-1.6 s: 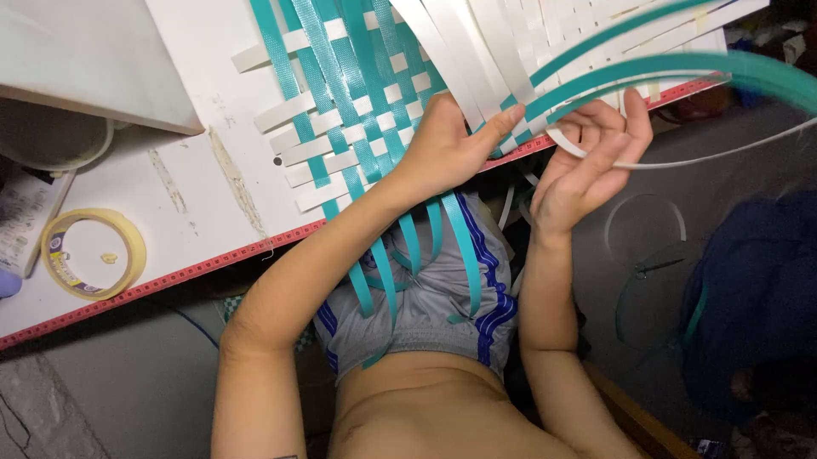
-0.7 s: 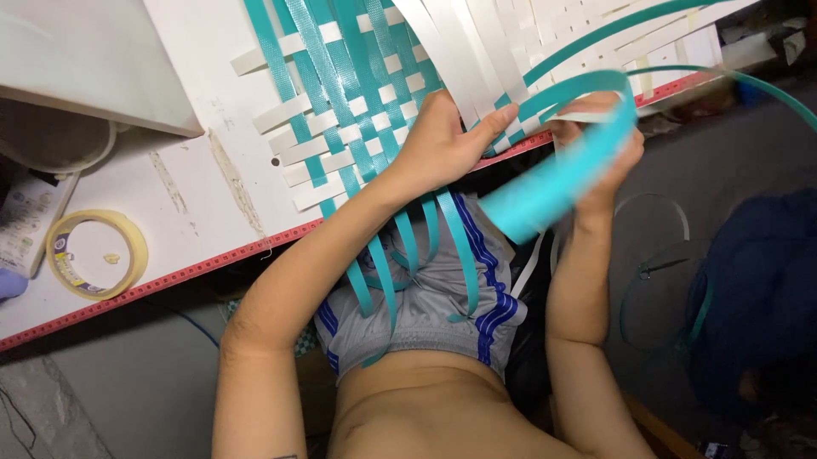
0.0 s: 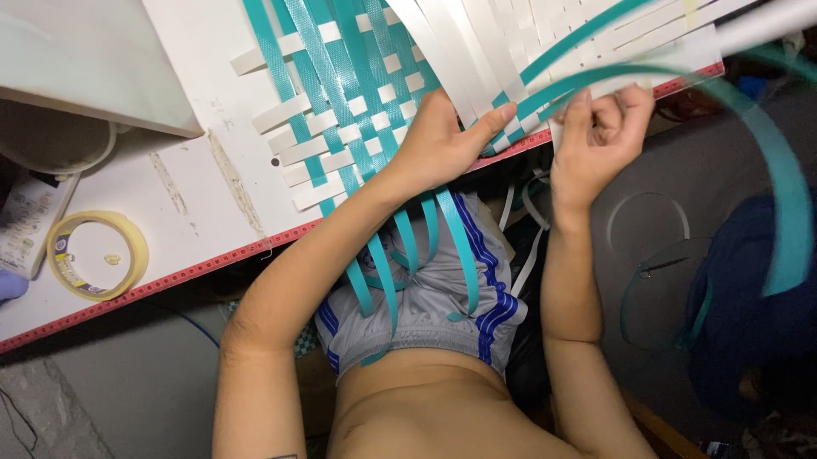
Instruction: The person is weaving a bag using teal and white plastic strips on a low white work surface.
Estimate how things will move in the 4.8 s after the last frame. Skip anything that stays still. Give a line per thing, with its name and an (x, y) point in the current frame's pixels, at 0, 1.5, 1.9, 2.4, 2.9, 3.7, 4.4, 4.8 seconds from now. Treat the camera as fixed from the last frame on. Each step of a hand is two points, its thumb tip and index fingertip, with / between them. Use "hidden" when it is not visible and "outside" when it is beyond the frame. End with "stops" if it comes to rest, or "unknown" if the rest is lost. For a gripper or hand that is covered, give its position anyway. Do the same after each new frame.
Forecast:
teal and white woven plastic strip bag: (437, 82) (424, 76) (429, 78) (430, 77) (432, 75) (431, 74) (444, 70) (457, 70)
left hand: (511, 108)/(486, 133) (497, 92)/(481, 129) (507, 108)/(489, 131) (511, 113)/(511, 112) (515, 119)/(525, 107) (519, 121)/(526, 104) (545, 118)/(535, 110) (568, 114)/(572, 105)
right hand: (583, 89)/(599, 92) (544, 103)/(628, 60) (558, 100)/(550, 109) (560, 82)/(560, 98) (585, 73)/(575, 100) (546, 106)/(544, 119) (560, 112)/(549, 112) (561, 117)/(555, 120)

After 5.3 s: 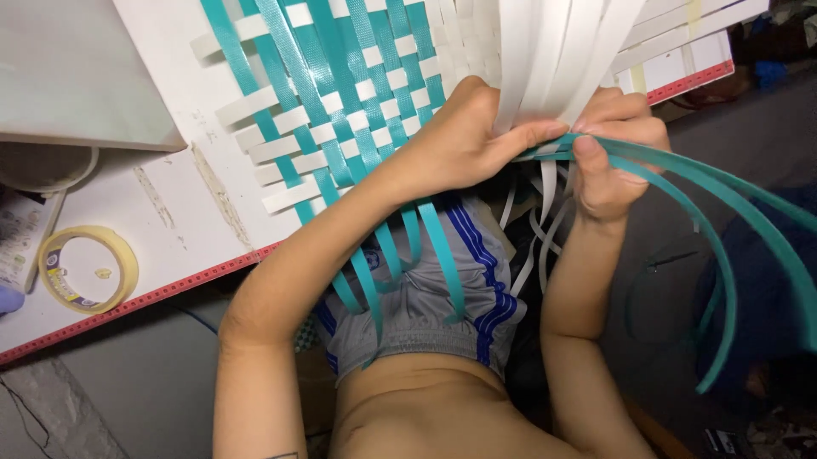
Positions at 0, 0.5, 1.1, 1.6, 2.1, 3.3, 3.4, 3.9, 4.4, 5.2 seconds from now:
teal and white woven plastic strip bag: (447, 77) (446, 75) (430, 75) (424, 77) (426, 82) (429, 79) (429, 79) (430, 81) (427, 83) (435, 79)
left hand: (558, 131)/(505, 145) (542, 133)/(460, 157) (521, 142)/(462, 171) (517, 136)/(440, 154) (514, 125)/(457, 148) (528, 136)/(459, 156) (526, 137)/(459, 152) (526, 139)/(459, 156) (530, 146)/(456, 156) (535, 156)/(475, 161)
right hand: (583, 136)/(598, 135) (591, 141)/(608, 140) (576, 154)/(590, 150) (572, 148)/(585, 142) (745, 345)/(756, 303) (560, 142)/(570, 160) (552, 138)/(565, 162) (535, 144)/(557, 156) (609, 147)/(590, 180) (527, 187)/(562, 168)

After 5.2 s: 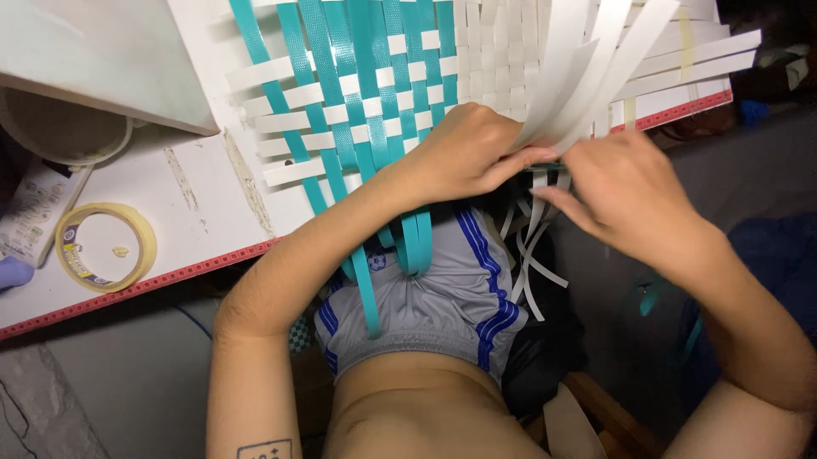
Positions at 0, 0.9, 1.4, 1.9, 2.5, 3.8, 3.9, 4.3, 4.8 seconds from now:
teal and white woven plastic strip bag: (460, 87) (459, 86) (458, 83) (448, 82) (449, 84) (450, 74) (448, 74) (444, 77) (440, 83)
left hand: (551, 161)/(492, 164) (551, 157)/(521, 151) (562, 146)/(559, 126) (555, 151)/(542, 119) (539, 159)/(538, 171) unknown
right hand: (538, 193)/(571, 177) (521, 184)/(544, 159) (527, 165)/(545, 166) (507, 163)/(522, 159) (506, 164)/(530, 158) (489, 179)/(464, 148) (488, 179)/(464, 147) (486, 175)/(460, 152) (517, 129)/(466, 136)

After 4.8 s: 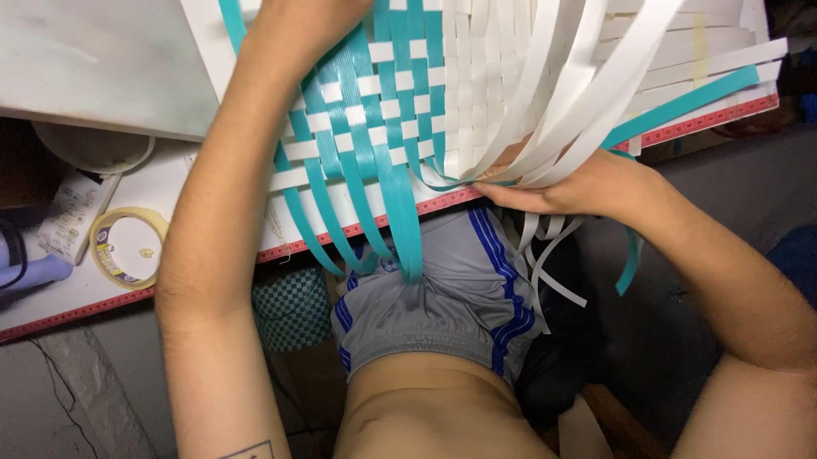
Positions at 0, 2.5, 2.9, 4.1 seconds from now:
left hand: (339, 96)/(340, 97) (411, 44)/(364, 48) unknown
right hand: (531, 140)/(475, 148) (484, 192)/(494, 195) (481, 190)/(497, 195) (488, 191)/(480, 180)

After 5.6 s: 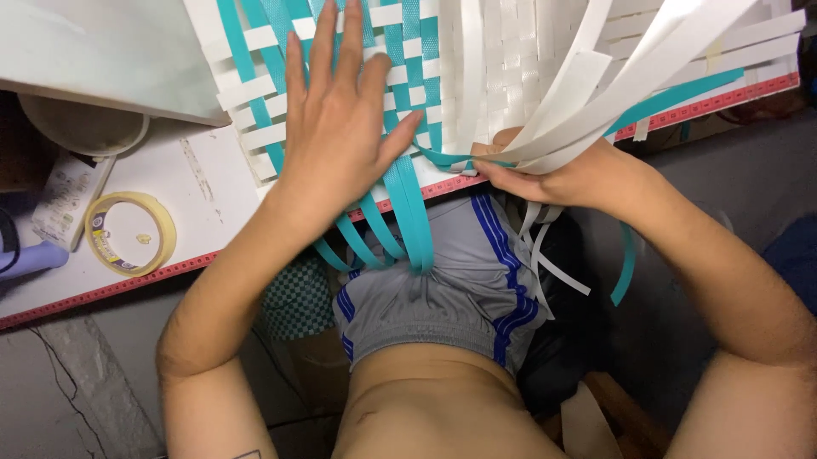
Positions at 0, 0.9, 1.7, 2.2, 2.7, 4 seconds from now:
left hand: (419, 107)/(382, 83) (388, 84)/(380, 45) (391, 77)/(387, 51) (395, 68)/(427, 8) (404, 79)/(420, 44) (380, 120)/(434, 83)
right hand: (519, 142)/(491, 128) (510, 136)/(489, 130) (525, 133)/(491, 136) (503, 154)/(481, 149) (480, 180)/(476, 178) (476, 173)/(483, 166)

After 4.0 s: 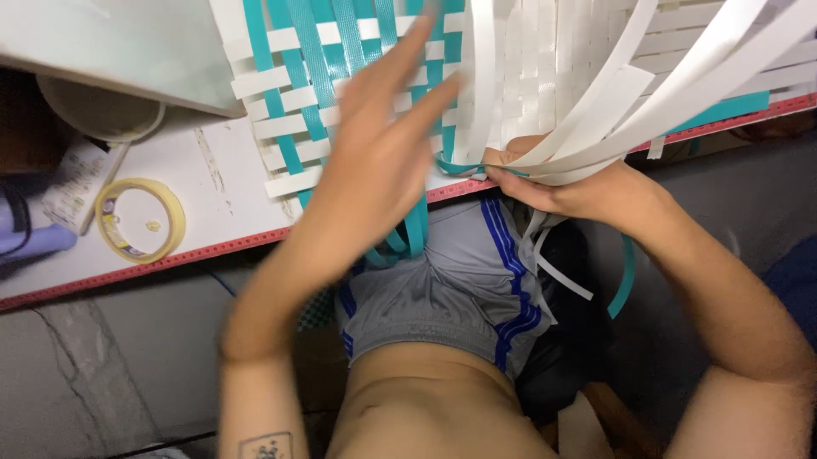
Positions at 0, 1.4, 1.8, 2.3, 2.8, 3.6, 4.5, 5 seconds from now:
teal and white woven plastic strip bag: (470, 89) (461, 58) (456, 59) (438, 66) (447, 64) (467, 54) (434, 65) (434, 64)
left hand: (402, 119)/(459, 84) (464, 141)/(454, 109) (427, 141)/(420, 163) (419, 175)/(395, 153) (465, 185)/(399, 133) (489, 169)/(466, 185) (450, 164)/(425, 134) (442, 127)/(400, 80)
right hand: (494, 176)/(502, 169) (451, 174)/(449, 165) (441, 162)/(452, 153) (426, 157)/(446, 152) (428, 157)/(439, 142) (427, 147)/(443, 137) (444, 175)/(466, 151) (460, 168)/(487, 165)

